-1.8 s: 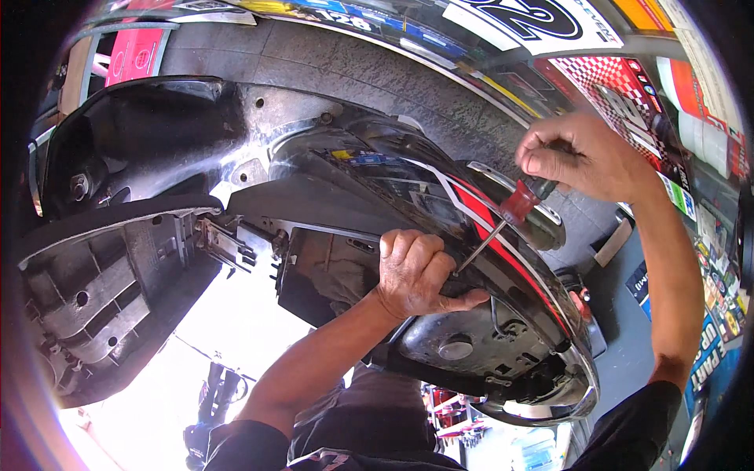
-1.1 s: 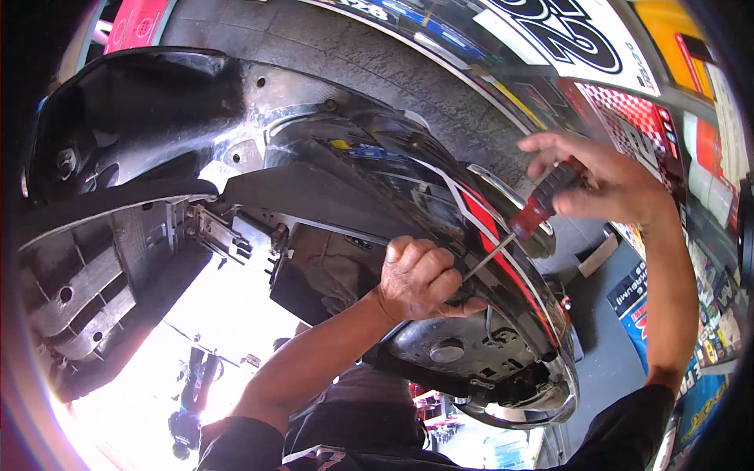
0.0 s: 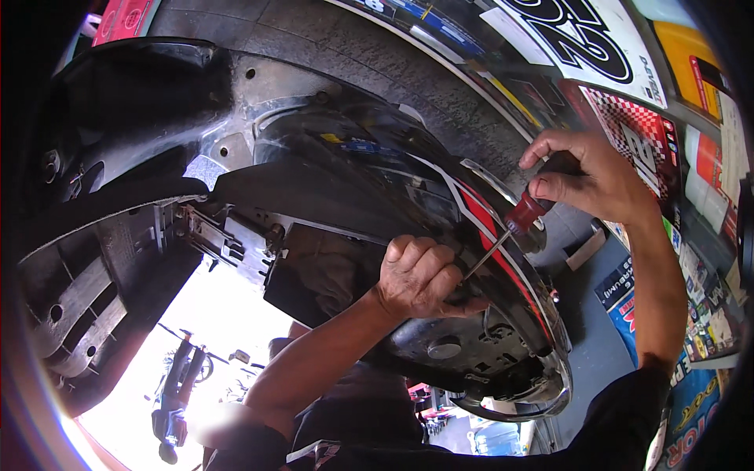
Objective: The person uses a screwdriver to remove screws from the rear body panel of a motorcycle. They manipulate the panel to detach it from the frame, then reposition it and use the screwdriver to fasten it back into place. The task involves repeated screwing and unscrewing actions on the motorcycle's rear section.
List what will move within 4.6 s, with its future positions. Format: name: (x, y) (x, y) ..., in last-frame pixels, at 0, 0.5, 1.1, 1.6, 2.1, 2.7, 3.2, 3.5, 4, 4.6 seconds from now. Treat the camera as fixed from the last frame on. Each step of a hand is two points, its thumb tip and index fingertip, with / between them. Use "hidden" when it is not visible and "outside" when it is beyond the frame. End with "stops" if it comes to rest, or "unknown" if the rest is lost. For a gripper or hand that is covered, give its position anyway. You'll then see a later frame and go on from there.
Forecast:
red and black handled screwdriver: (524, 213) (522, 218) (527, 224) (499, 190) (490, 172) (469, 166) (421, 171) (343, 293) (338, 347) (407, 377)
left hand: (478, 296)/(451, 275) (477, 305)/(450, 277) (482, 282)/(453, 242) (578, 109)/(568, 124) (596, 104)/(556, 131) (561, 88)/(545, 123) (524, 57)/(502, 105) (368, 304)/(343, 280) (341, 357)/(337, 337) (401, 358)/(398, 348)
right hand: (532, 196)/(523, 162) (538, 185)/(528, 162) (545, 197)/(531, 152) (517, 159)/(526, 146) (486, 384)/(488, 372) (450, 353)/(451, 345) (449, 346)/(447, 340) (450, 350)/(447, 341) (317, 348)/(315, 343) (290, 365)/(288, 360)

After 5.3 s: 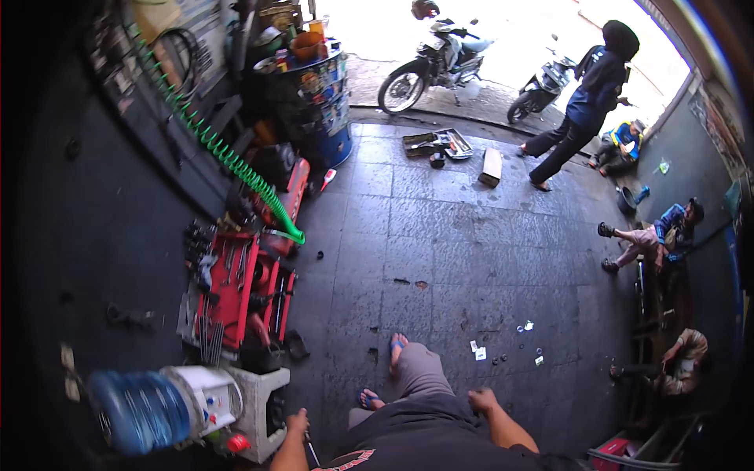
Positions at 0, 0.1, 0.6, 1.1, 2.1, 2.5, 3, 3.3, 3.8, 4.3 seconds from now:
red and black handled screwdriver: (307, 439) (283, 408) (317, 254) hidden hidden hidden (432, 94) outside outside outside
yellow and black handled screwdriver: hidden hidden hidden hidden (460, 154) (480, 176) (505, 112) (530, 33) outside outside
left hand: (303, 410)/(306, 418) (286, 377)/(289, 385) (325, 229)/(323, 239) (344, 212)/(338, 220) (447, 157)/(439, 164) (454, 159)/(445, 165) (437, 95)/(435, 99) outside outside outside
right hand: (467, 393)/(466, 396) (476, 405)/(474, 409) (480, 243)/(478, 245) (485, 229)/(483, 230) (463, 157)/(465, 159) (480, 173)/(483, 180) (500, 131)/(494, 137) (526, 34)/(536, 33) outside outside

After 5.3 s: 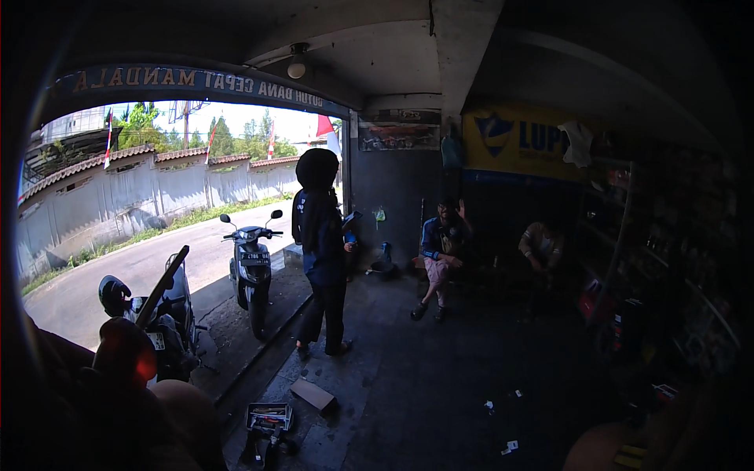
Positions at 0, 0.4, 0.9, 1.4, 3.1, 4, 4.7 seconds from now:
red and black handled screwdriver: (127, 351) (249, 298) hidden hidden hidden hidden (674, 364)
yellow and black handled screwdriver: (630, 455) (616, 438) hidden hidden hidden (697, 381) (696, 382)
left hand: (293, 341)/(265, 295) (310, 330)/(292, 301) (383, 418)/(384, 419) (545, 412)/(545, 414) (673, 378)/(667, 379) (658, 377)/(655, 374) (673, 369)/(672, 366)

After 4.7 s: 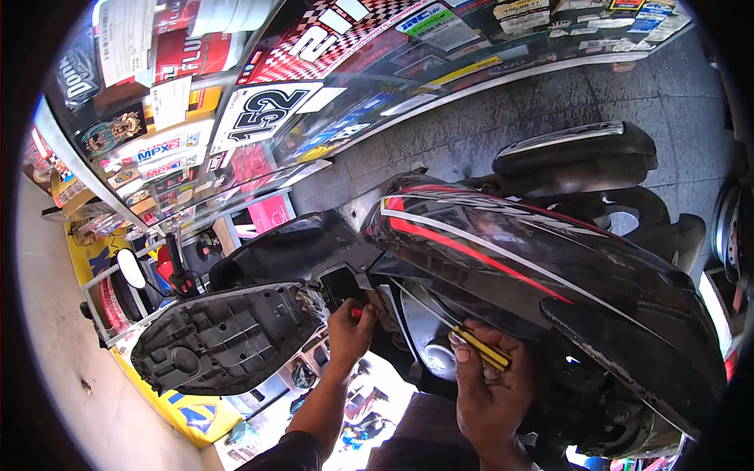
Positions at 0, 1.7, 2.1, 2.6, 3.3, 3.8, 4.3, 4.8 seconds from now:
red and black handled screwdriver: (356, 313) (278, 248) (310, 198) (331, 188) (344, 181) (343, 185) stops
yellow and black handled screwdriver: (462, 333) (421, 287) (408, 278) (414, 275) (416, 298) (412, 297) (421, 306) (424, 304)
left hand: (370, 305)/(364, 314) (223, 196)/(246, 207) (264, 126)/(286, 145) (302, 103)/(326, 125) (320, 100)/(348, 116) (311, 104)/(345, 120) (320, 107)/(340, 119) (308, 110)/(337, 116)
right hand: (459, 353)/(478, 334) (423, 285)/(439, 279) (412, 276)/(428, 270) (415, 274)/(430, 268) (410, 300)/(425, 290) (401, 302)/(418, 290) (411, 303)/(426, 297) (415, 305)/(430, 299)

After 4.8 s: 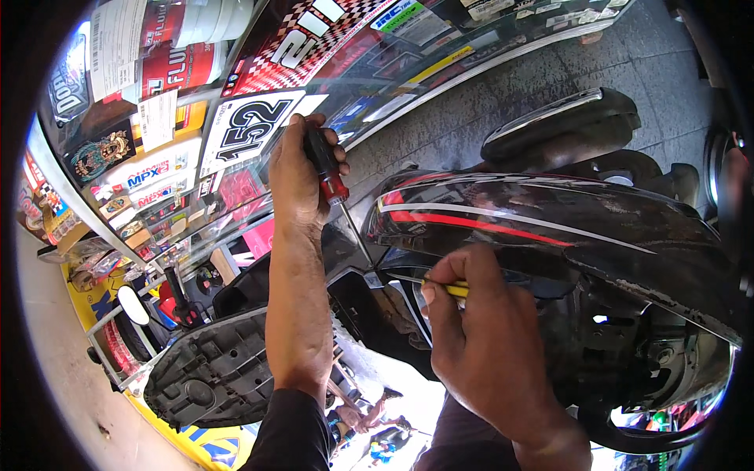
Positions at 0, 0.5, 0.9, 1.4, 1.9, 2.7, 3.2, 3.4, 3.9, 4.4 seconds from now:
red and black handled screwdriver: (335, 188) (337, 187) (341, 183) (326, 198) (325, 196) (325, 206) (317, 210) stops
yellow and black handled screwdriver: (441, 286) (441, 271) (443, 272) (446, 287) (458, 280) (460, 277) (454, 276) (449, 285) (446, 280) (445, 275)
left hand: (296, 115)/(324, 119) (308, 115)/(323, 123) (306, 118)/(326, 124) (274, 134)/(304, 138) (269, 135)/(302, 139) (267, 159)/(296, 157) (247, 162)/(282, 160) (255, 154)/(286, 155) (246, 157)/(286, 144) (247, 155)/(288, 150)
right hand: (431, 288)/(446, 280) (436, 269)/(446, 267) (440, 273)/(451, 270) (447, 286)/(461, 281) (462, 274)/(478, 272) (471, 268)/(491, 264) (462, 271)/(485, 260) (452, 290)/(472, 270) (446, 282)/(463, 266) (448, 284)/(473, 262)

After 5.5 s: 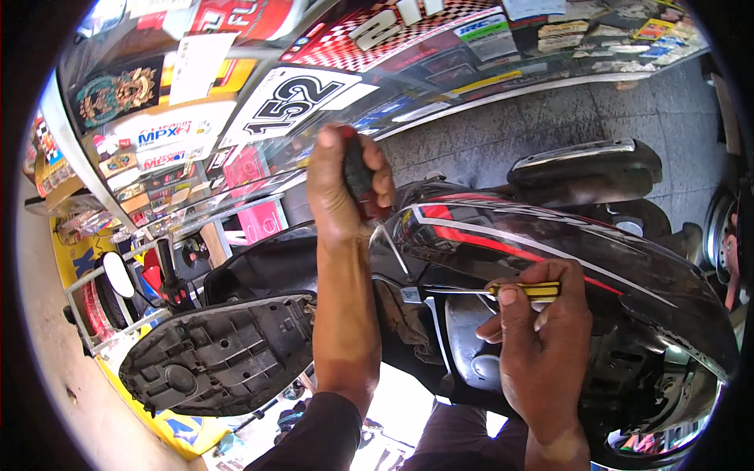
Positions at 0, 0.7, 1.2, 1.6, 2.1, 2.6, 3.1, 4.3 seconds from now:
red and black handled screwdriver: (372, 208) (389, 198) (387, 195) (387, 196) (384, 195) (353, 204) (337, 211) (350, 209)
yellow and black handled screwdriver: (498, 291) (504, 287) (515, 283) (517, 284) (535, 307) (523, 335) (514, 320) (478, 303)
left hand: (311, 129)/(354, 134) (335, 114)/(385, 125) (335, 117)/(369, 128) (325, 116)/(370, 121) (327, 132)/(363, 134) (297, 145)/(332, 146) (282, 155)/(316, 154) (299, 150)/(334, 151)
right hand: (507, 286)/(525, 281) (522, 275)/(541, 271) (530, 267)/(553, 261) (532, 267)/(557, 258) (547, 305)/(580, 287) (527, 346)/(547, 329) (516, 332)/(519, 315) (472, 313)/(506, 301)

